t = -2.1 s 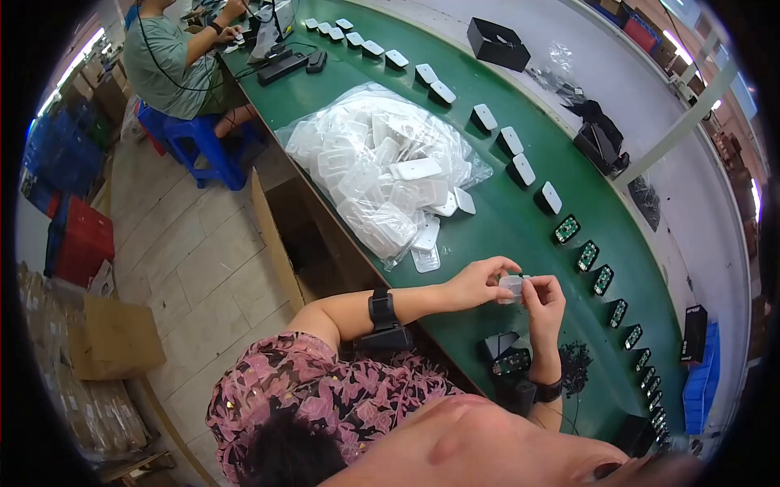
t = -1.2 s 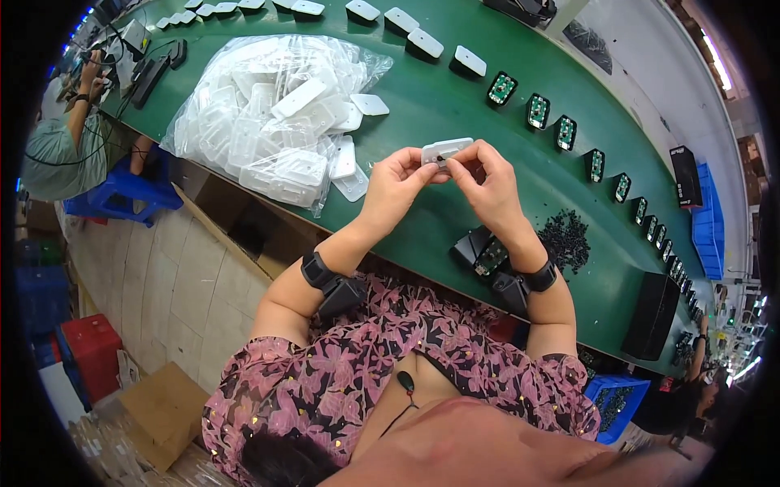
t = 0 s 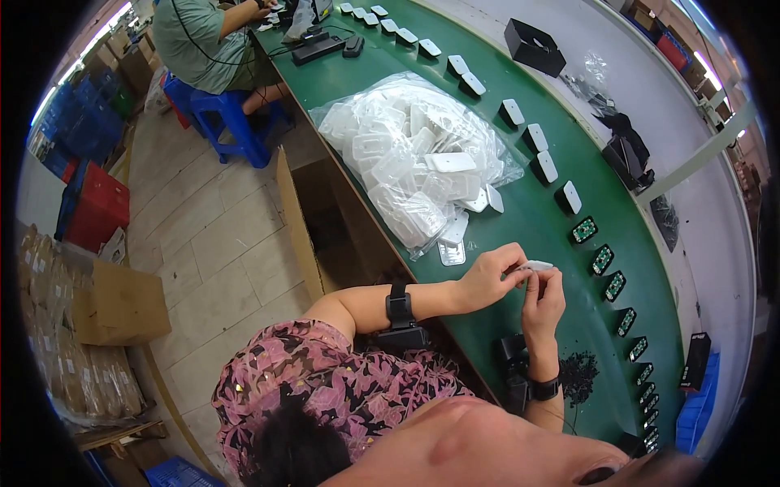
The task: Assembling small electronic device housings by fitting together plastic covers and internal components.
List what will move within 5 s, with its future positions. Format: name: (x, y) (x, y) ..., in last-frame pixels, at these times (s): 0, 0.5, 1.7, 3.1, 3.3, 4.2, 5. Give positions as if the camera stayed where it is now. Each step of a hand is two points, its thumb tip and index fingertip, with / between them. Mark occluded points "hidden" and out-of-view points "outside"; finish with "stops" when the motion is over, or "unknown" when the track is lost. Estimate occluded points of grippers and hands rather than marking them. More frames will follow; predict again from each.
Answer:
translucent white plastic cover: (534, 267) (543, 283) (528, 281) (541, 276) (558, 255) (588, 204) (588, 204)
black device housing: (584, 231) (584, 231) (573, 258) (541, 266) (553, 244) (584, 208) (584, 208)
translucent white plastic cover: (494, 198) (494, 198) (494, 198) (494, 198) (494, 198) (504, 205) (530, 287)
left hand: (526, 271)/(522, 267) (534, 282)/(532, 284) (503, 289)/(531, 264) (520, 275)/(532, 256) (531, 269)/(534, 246) (487, 208)/(499, 197) (524, 280)/(523, 276)
right hand: (529, 272)/(536, 278) (534, 288)/(545, 292) (573, 256)/(587, 239) (545, 279)/(558, 257) (554, 257)/(570, 238) (609, 226)/(621, 220) (555, 363)/(567, 362)

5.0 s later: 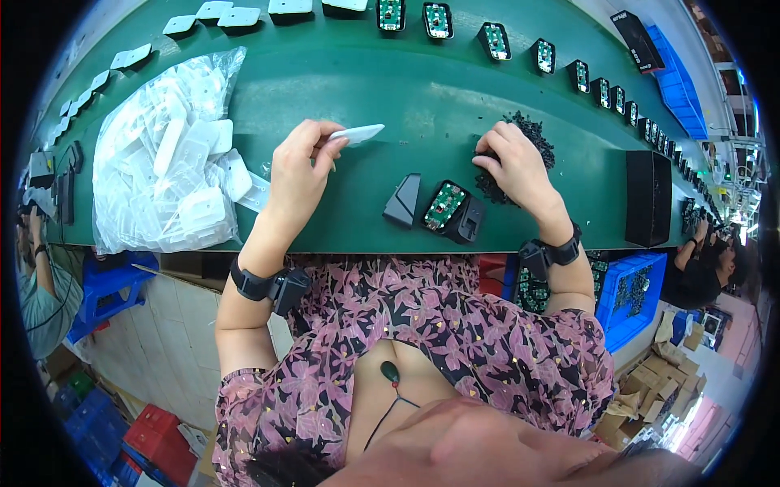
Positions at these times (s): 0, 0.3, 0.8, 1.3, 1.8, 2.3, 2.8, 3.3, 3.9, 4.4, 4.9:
translucent white plastic cover: (357, 134) (369, 145) (377, 143) (372, 158) (361, 128) (350, 126) (329, 119) (324, 144) (347, 134) hidden hidden
black device housing: (390, 13) (390, 13) (390, 13) (390, 13) (390, 13) (390, 13) (390, 13) (363, 14) (344, 120) (322, 131) (321, 149)
green circuit board: (390, 13) (390, 13) (390, 13) (390, 13) (390, 13) (390, 13) (390, 13) hidden hidden (344, 139) (346, 146)
small black plastic button: hidden (463, 138) (381, 122) (370, 132) (362, 132) (356, 127) (325, 116) (326, 141) hidden hidden hidden
left hand: (342, 137)/(339, 134) (354, 143)/(351, 139) (376, 131)/(378, 117) (369, 141)/(369, 131) (360, 141)/(361, 130) (348, 131)/(349, 135) (303, 115)/(314, 110) (339, 153)/(315, 118) (321, 149)/(330, 109) (340, 137)/(333, 100) (340, 137)/(348, 116)
right hand: (477, 161)/(488, 150) (466, 135)/(477, 132) (381, 115)/(393, 122) (390, 132)/(389, 127) (378, 136)/(388, 131) (365, 125)/(382, 102) (348, 93)/(363, 76) (368, 17)/outside (383, 123)/(367, 96) (376, 112)/(366, 92) (367, 149)/(365, 138)

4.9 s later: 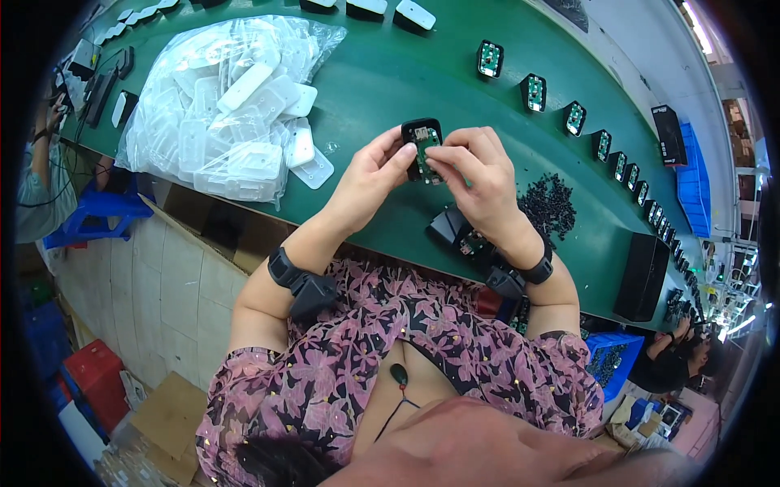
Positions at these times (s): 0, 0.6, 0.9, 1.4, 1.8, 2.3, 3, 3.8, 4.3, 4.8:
translucent white plastic cover: hidden (403, 137) (403, 137) (403, 137) (403, 137) (403, 137) (407, 156) (443, 42) (458, 27) (450, 25)
black device housing: (423, 149) (417, 154) (420, 160) (405, 149) (417, 148) (442, 120) (409, 144) (441, 29) (453, 36) (443, 32)
green circuit board: (427, 155) (432, 161) (421, 161) (406, 151) (417, 150) hidden hidden hidden hidden hidden
translucent white plastic cover: (299, 144) (299, 144) (299, 144) (299, 144) (299, 144) (299, 144) (299, 144) (326, 147) (344, 149) (350, 144)
left hand: (413, 146)/(421, 130) (406, 154)/(409, 132) (410, 161)/(412, 139) (403, 146)/(401, 133) (414, 142)/(414, 127) (404, 110)/(415, 89) (374, 153)/(406, 129) (366, 150)/(351, 108) (355, 203)/(354, 167) (352, 148)/(342, 141)
right hand: (434, 165)/(438, 154) (436, 168)/(442, 159) (428, 166)/(433, 158) (426, 162)/(438, 141) (420, 162)/(435, 133) (454, 129)/(451, 103) (428, 159)/(418, 130) (443, 48)/(453, 31) (457, 23)/(456, 19) (520, 96)/(520, 89)

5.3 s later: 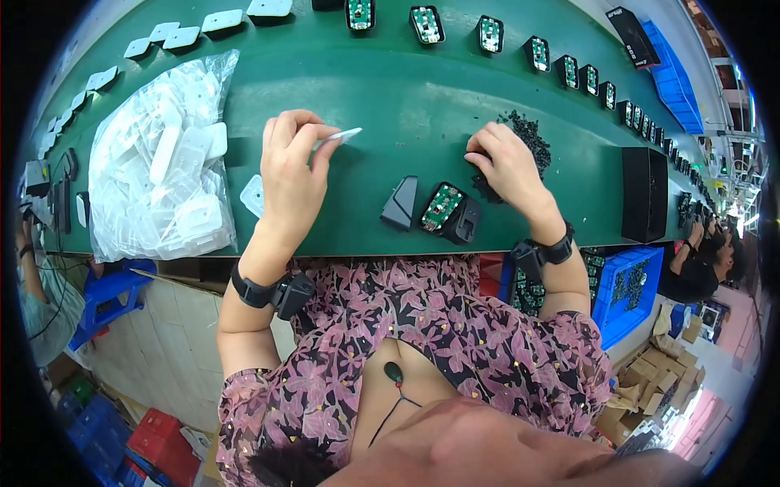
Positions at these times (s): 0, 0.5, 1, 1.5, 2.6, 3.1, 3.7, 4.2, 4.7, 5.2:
translucent white plastic cover: (339, 136) (388, 139) (387, 91) (378, 105) (332, 126) (335, 140) (370, 128) (371, 117) (372, 104) (373, 89)
black device housing: (360, 12) (360, 12) (360, 12) (360, 12) (360, 12) (372, 52) (393, 110) (369, 129) (373, 131) (385, 82)
small black plastic button: hidden (461, 131) (387, 94) (372, 115) (327, 121) (334, 136) hidden hidden hidden hidden
left hand: (330, 136)/(327, 131) (368, 137)/(379, 124) (380, 103)/(384, 90) (363, 121)/(365, 116) (310, 110)/(314, 113) (348, 163)/(325, 121) (347, 142)/(351, 96) (334, 158)/(354, 122) (334, 155)/(352, 118) (378, 118)/(364, 111)
right hand: (471, 158)/(478, 149) (470, 133)/(468, 123) (397, 91)/(399, 92) (382, 120)/(396, 115) (337, 85)/(362, 64) (368, 65)/(378, 30) (413, 130)/(403, 96) (393, 145)/(370, 122) (388, 143)/(366, 119) (381, 99)/(378, 64)

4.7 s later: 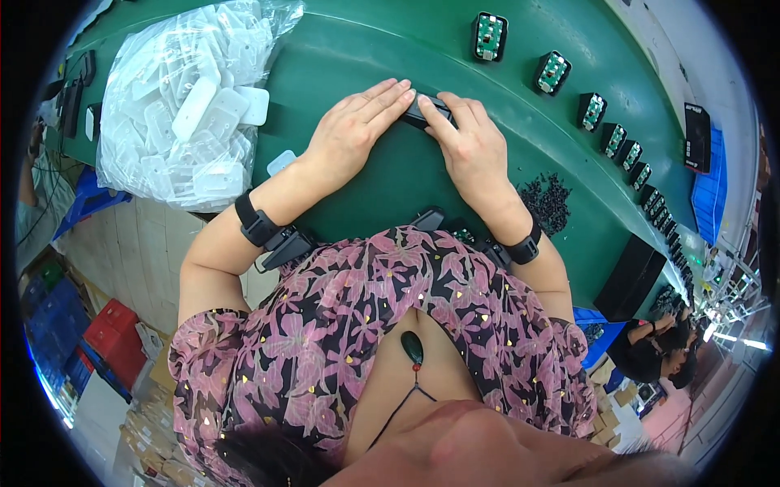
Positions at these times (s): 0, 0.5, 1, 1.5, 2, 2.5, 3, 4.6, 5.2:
translucent white plastic cover: (438, 95) (447, 85) outside outside stops
black device housing: (427, 112) (455, 67) (462, 31) outside stops
translucent white plastic cover: hidden hidden hidden (212, 98) (426, 142) (452, 142) (437, 137) (430, 109) (428, 111)
black device housing: (490, 37) (490, 37) (490, 37) (490, 37) (490, 37) (490, 37) (490, 37) (490, 37) (491, 95)
small black plastic button: hidden hidden hidden hidden hidden (504, 146) (441, 127) (418, 103) (426, 106)
left hand: (380, 122)/(411, 93) (437, 103)/(424, 88) (207, 141)/(182, 114) (205, 134)/(204, 114) (414, 129)/(414, 130) (439, 140)/(450, 123) (429, 126)/(433, 123) (403, 100)/(406, 92) (415, 137)/(421, 88)
right hand: (436, 128)/(425, 100) (448, 91)/(458, 52) outside (549, 13)/(555, 10) (536, 169)/(539, 169) (505, 148)/(509, 148) (451, 128)/(458, 125) (427, 106)/(452, 96) (475, 95)/(490, 56)

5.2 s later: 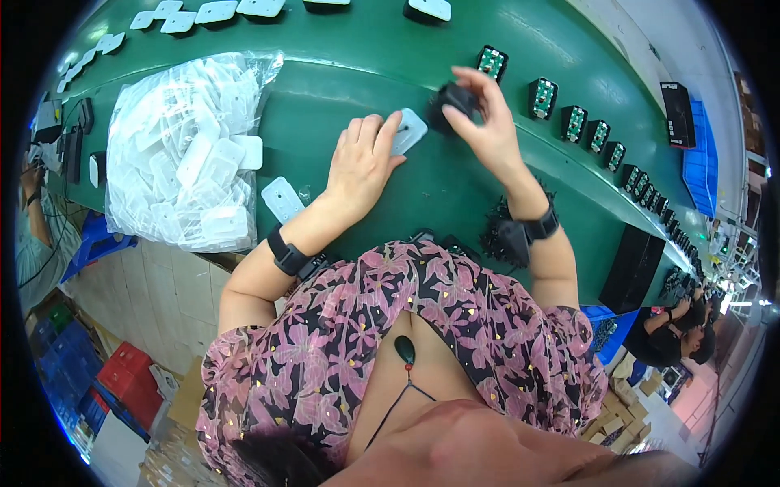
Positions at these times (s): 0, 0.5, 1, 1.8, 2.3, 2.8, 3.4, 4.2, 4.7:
translucent white plastic cover: (406, 131) (404, 141) (413, 125) (436, 84) (522, 35) (529, 32) stops
black device housing: (455, 107) (422, 138) (410, 141) (431, 63) (513, 38) (519, 36) stops
translucent white plastic cover: (94, 170) (94, 170) (94, 170) (94, 170) (94, 170) (102, 144) (412, 193) (384, 144) (395, 151)
black device housing: (101, 168) (101, 168) (101, 168) (101, 168) (101, 168) (109, 141) (431, 190) (563, 172) (570, 179)
left hand: (399, 158)/(397, 112) (377, 146)/(400, 115) (370, 154)/(400, 129) (413, 136)/(414, 120) (102, 202)/(96, 188) (111, 153)/(93, 149) (396, 208)/(420, 165) (386, 146)/(388, 138) (397, 148)/(402, 130)
right hand: (447, 110)/(455, 72) (443, 152)/(436, 121) (429, 154)/(415, 129) (446, 79)/(458, 55) (529, 27)/(526, 19) (589, 38)/(588, 30) (424, 218)/(415, 155) (572, 174)/(583, 168) (513, 149)/(522, 151)

